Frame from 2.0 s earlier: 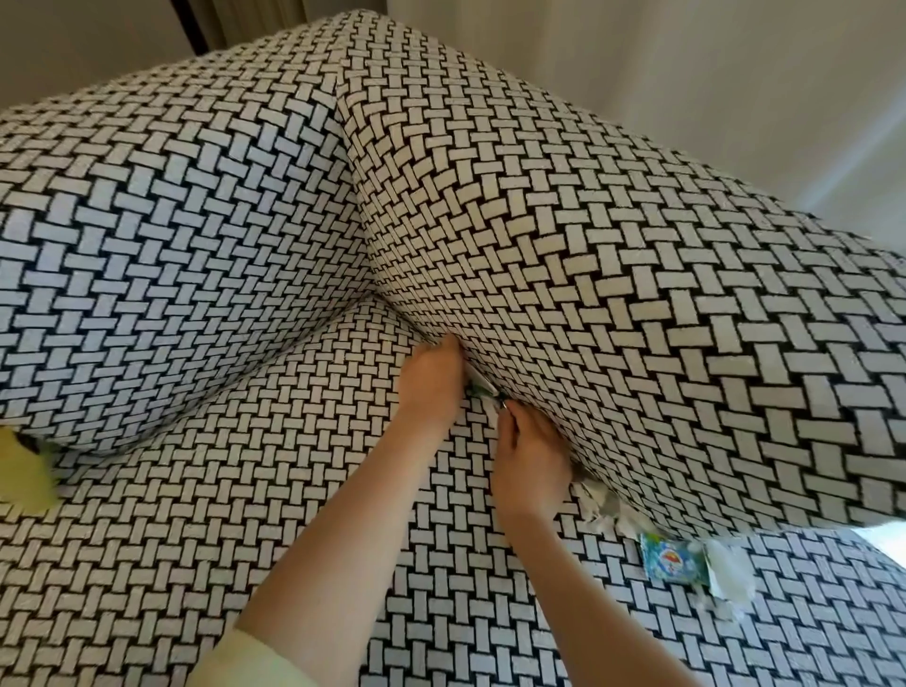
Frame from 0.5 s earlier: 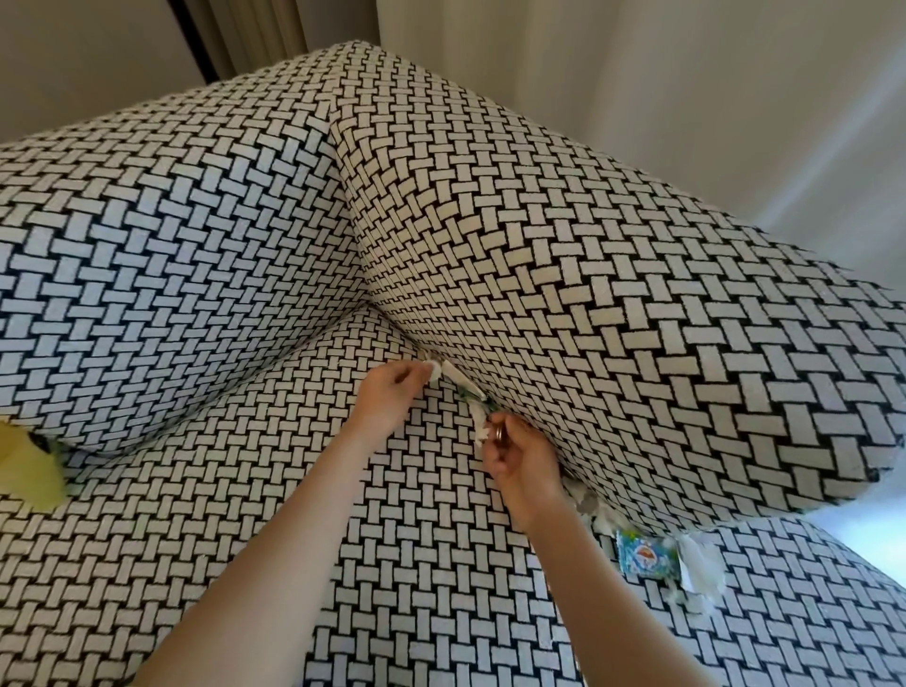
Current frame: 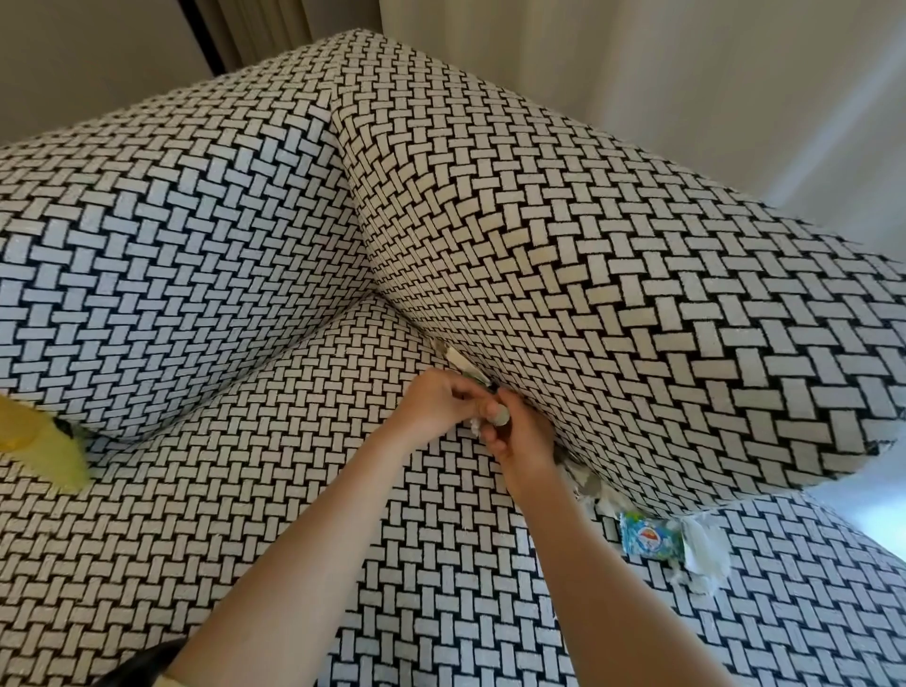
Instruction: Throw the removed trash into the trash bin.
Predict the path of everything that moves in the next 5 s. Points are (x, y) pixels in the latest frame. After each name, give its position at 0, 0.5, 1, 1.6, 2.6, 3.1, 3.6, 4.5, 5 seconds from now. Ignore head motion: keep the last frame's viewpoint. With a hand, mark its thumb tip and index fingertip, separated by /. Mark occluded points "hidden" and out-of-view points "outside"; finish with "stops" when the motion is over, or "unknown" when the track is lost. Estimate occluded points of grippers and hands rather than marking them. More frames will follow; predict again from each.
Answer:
handful of coins: (498, 416) hidden hidden (487, 404) hidden hidden (586, 480) (568, 484) (423, 428)
left hand: (502, 406)/(499, 402) (468, 368)/(476, 350) (488, 376)/(469, 366) (487, 395)/(490, 388) (470, 437)/(482, 419) (484, 444)/(497, 424) (518, 430)/(531, 424) (534, 440)/(527, 426) (412, 427)/(417, 407)
right hand: (497, 389)/(482, 403) (495, 397)/(503, 410) (496, 398)/(505, 412) (506, 390)/(483, 402) (530, 442)/(530, 413) (524, 434)/(525, 418) (579, 479)/(583, 485) (575, 456)/(555, 464) (435, 421)/(393, 417)

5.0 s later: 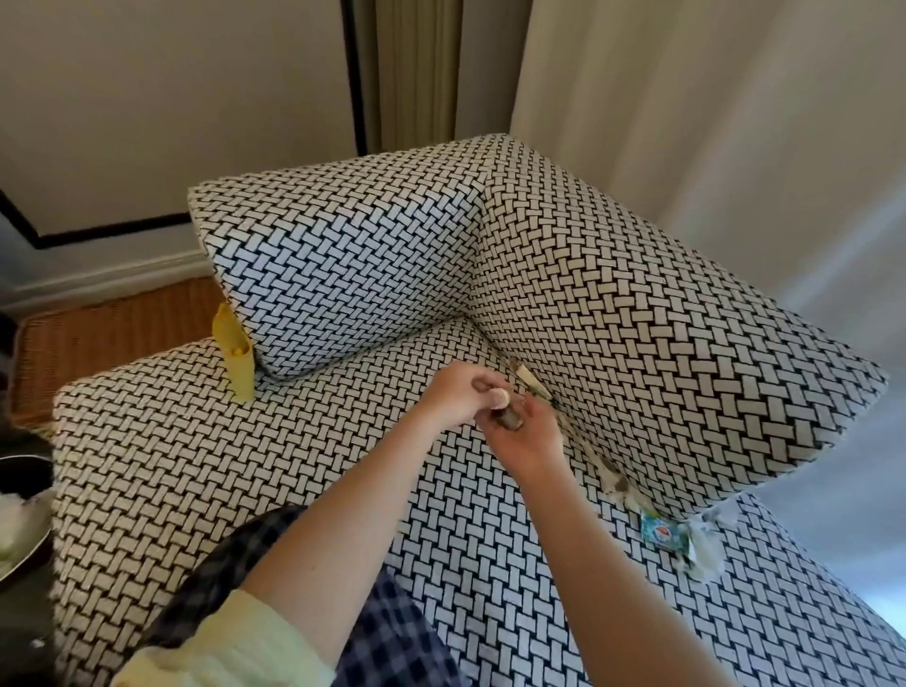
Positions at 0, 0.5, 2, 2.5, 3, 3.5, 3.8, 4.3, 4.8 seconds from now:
handful of coins: (505, 411) (353, 369) (250, 334) (247, 343) (243, 351) stops
left hand: (513, 397)/(514, 388) (322, 342)/(342, 340) (232, 343)/(240, 321) (357, 334)/(375, 325) (478, 377)/(492, 376) (525, 370)/(512, 348) (540, 369)/(506, 328) (536, 367)/(506, 333) (523, 363)/(499, 332)
right hand: (522, 401)/(498, 390) (335, 354)/(330, 351) (245, 315)/(245, 332) (368, 330)/(364, 330) (524, 387)/(534, 373) (519, 408)/(528, 388) (516, 421)/(532, 384) (517, 389)/(527, 395) (517, 383)/(530, 374)

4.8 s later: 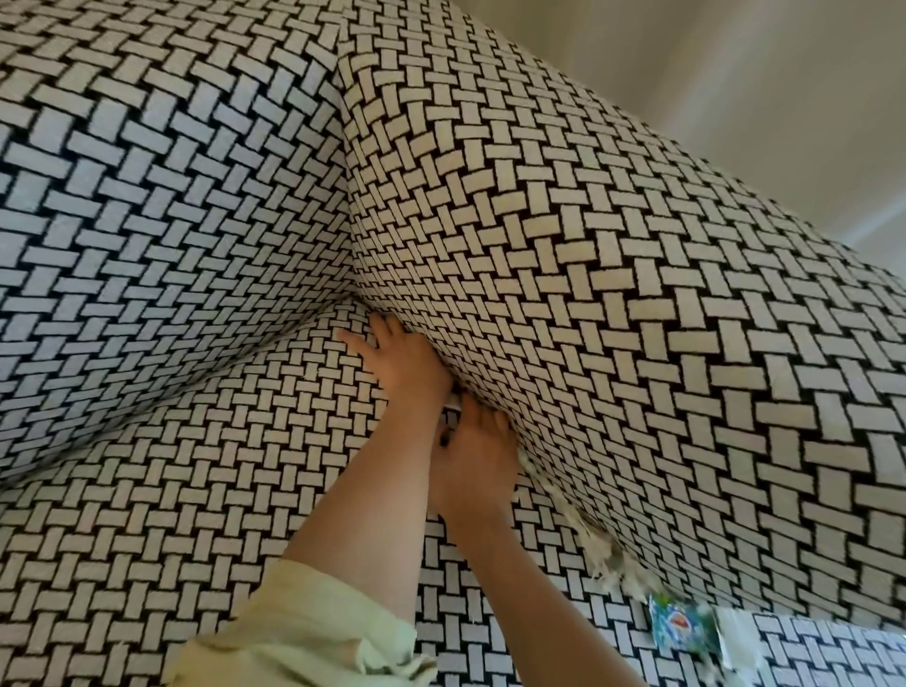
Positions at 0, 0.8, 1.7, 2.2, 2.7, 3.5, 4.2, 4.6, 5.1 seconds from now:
crumpled white wrappers and paper: hidden (448, 399) (455, 427) (394, 458) (399, 486) (387, 464) (369, 438) (360, 458) (360, 466)
left hand: (449, 361)/(409, 315) (441, 354)/(418, 344) (472, 413)/(473, 404) (412, 404)/(428, 411) (385, 385)/(389, 412) (397, 398)/(404, 416) (386, 384)/(389, 402) (380, 397)/(384, 413) (383, 400)/(384, 417)
right hand: (444, 421)/(461, 383) (444, 421)/(459, 398) (454, 429)/(462, 406) (415, 429)/(379, 425) (457, 441)/(454, 405) (464, 405)/(444, 375) (430, 391)/(424, 412) (461, 437)/(464, 416) (483, 443)/(458, 391)

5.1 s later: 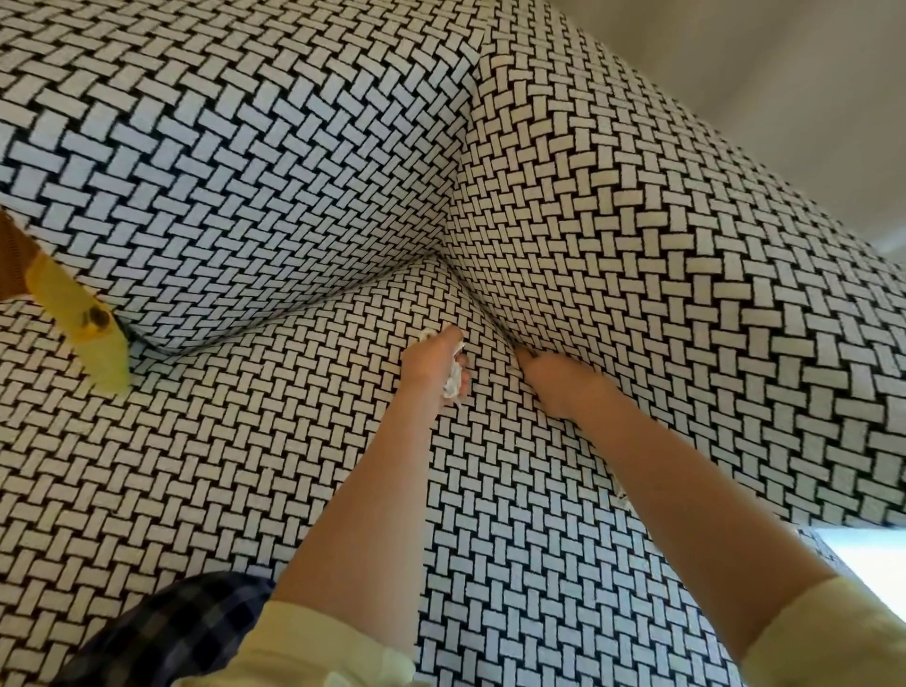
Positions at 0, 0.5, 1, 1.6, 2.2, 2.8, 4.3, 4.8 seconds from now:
crumpled white wrappers and paper: (453, 371) (450, 383) (450, 391) (509, 365) (463, 387) (526, 438) (515, 477) (523, 464)
left hand: (463, 336)/(463, 348) (461, 347)/(464, 362) (463, 357)/(465, 369) (512, 354)/(509, 360) (495, 352)/(481, 359) (574, 405)/(561, 411) (558, 425)/(544, 445) (512, 441)/(505, 444)
right hand: (536, 386)/(518, 343) (540, 383)/(516, 340) (542, 380)/(521, 333) (547, 395)/(539, 349) (565, 420)/(549, 383) (546, 442)/(539, 429) (535, 480)/(553, 481) (550, 450)/(533, 466)

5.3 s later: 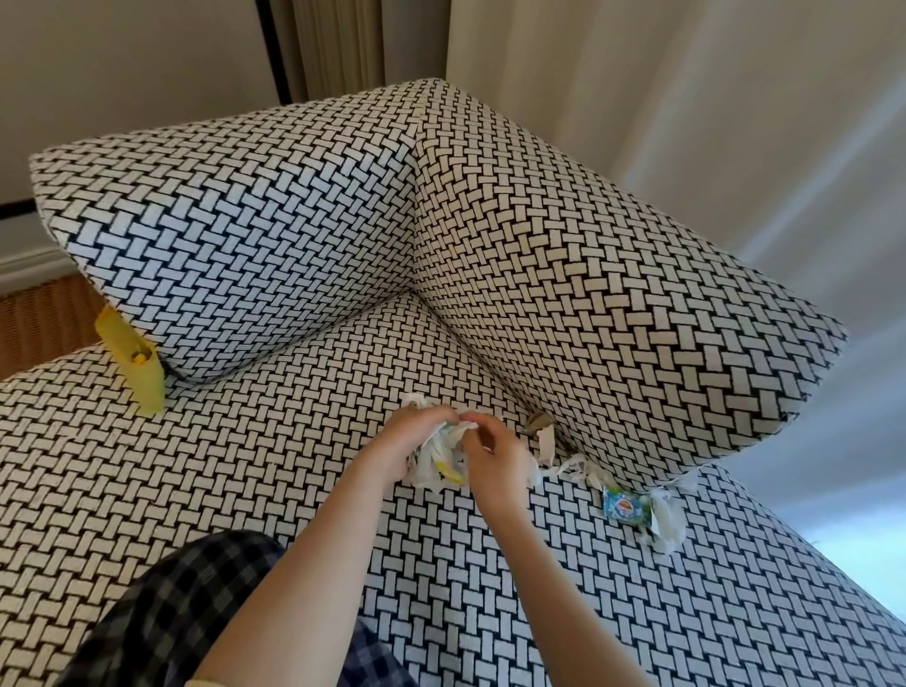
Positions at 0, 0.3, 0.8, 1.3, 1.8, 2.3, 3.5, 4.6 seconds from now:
crumpled white wrappers and paper: (443, 453) (439, 457) (438, 470) (484, 463) (451, 459) (459, 457) (484, 485) (470, 491)
left hand: (463, 419)/(459, 430) (470, 425)/(456, 428) (476, 441)/(463, 428) (515, 403)/(509, 431) (465, 417)/(458, 423) (471, 413)/(459, 417) (506, 439)/(486, 441) (474, 425)/(478, 437)
right hand: (472, 429)/(457, 416) (466, 438)/(469, 403) (512, 465)/(519, 443) (496, 438)/(516, 415) (492, 418)/(492, 411) (519, 452)/(526, 420) (555, 483)/(545, 466) (521, 531)/(538, 477)

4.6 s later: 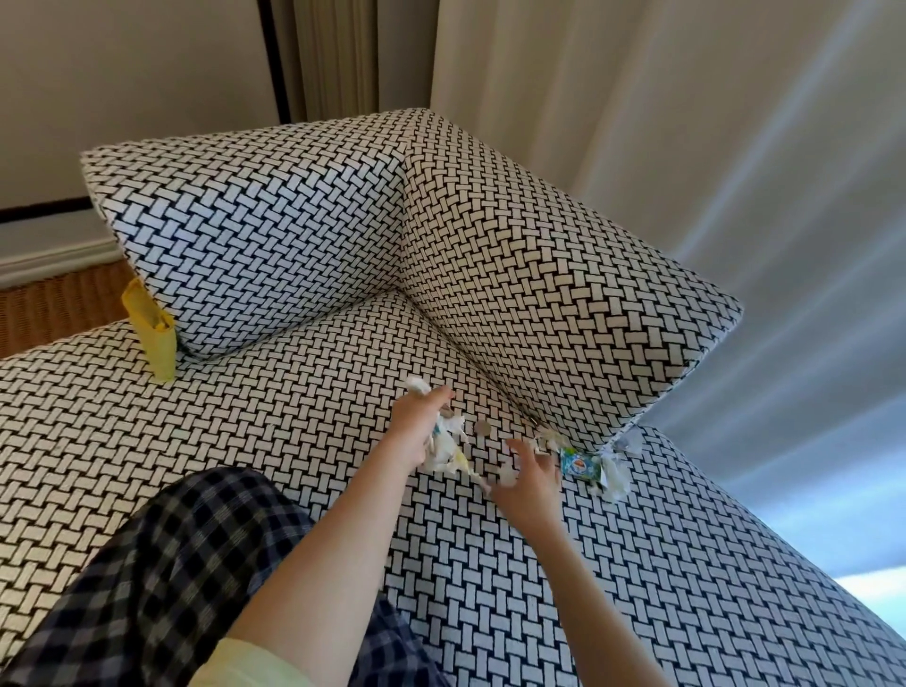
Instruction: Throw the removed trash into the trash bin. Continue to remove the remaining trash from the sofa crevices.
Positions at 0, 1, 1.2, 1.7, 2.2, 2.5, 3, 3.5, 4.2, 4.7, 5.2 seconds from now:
crumpled white wrappers and paper: (444, 441) (267, 379) (154, 383) outside outside outside outside outside outside hidden hidden
left hand: (450, 388)/(453, 401) (239, 325)/(259, 343) (119, 331)/(134, 346) outside outside outside outside outside (174, 330)/(186, 327) (383, 360)/(392, 360) (459, 442)/(463, 427)
right hand: (489, 482)/(505, 438) (261, 374)/(233, 381) (135, 394)/(148, 370) outside outside outside outside outside (201, 331)/(180, 325) (429, 390)/(418, 379) (561, 477)/(557, 465)

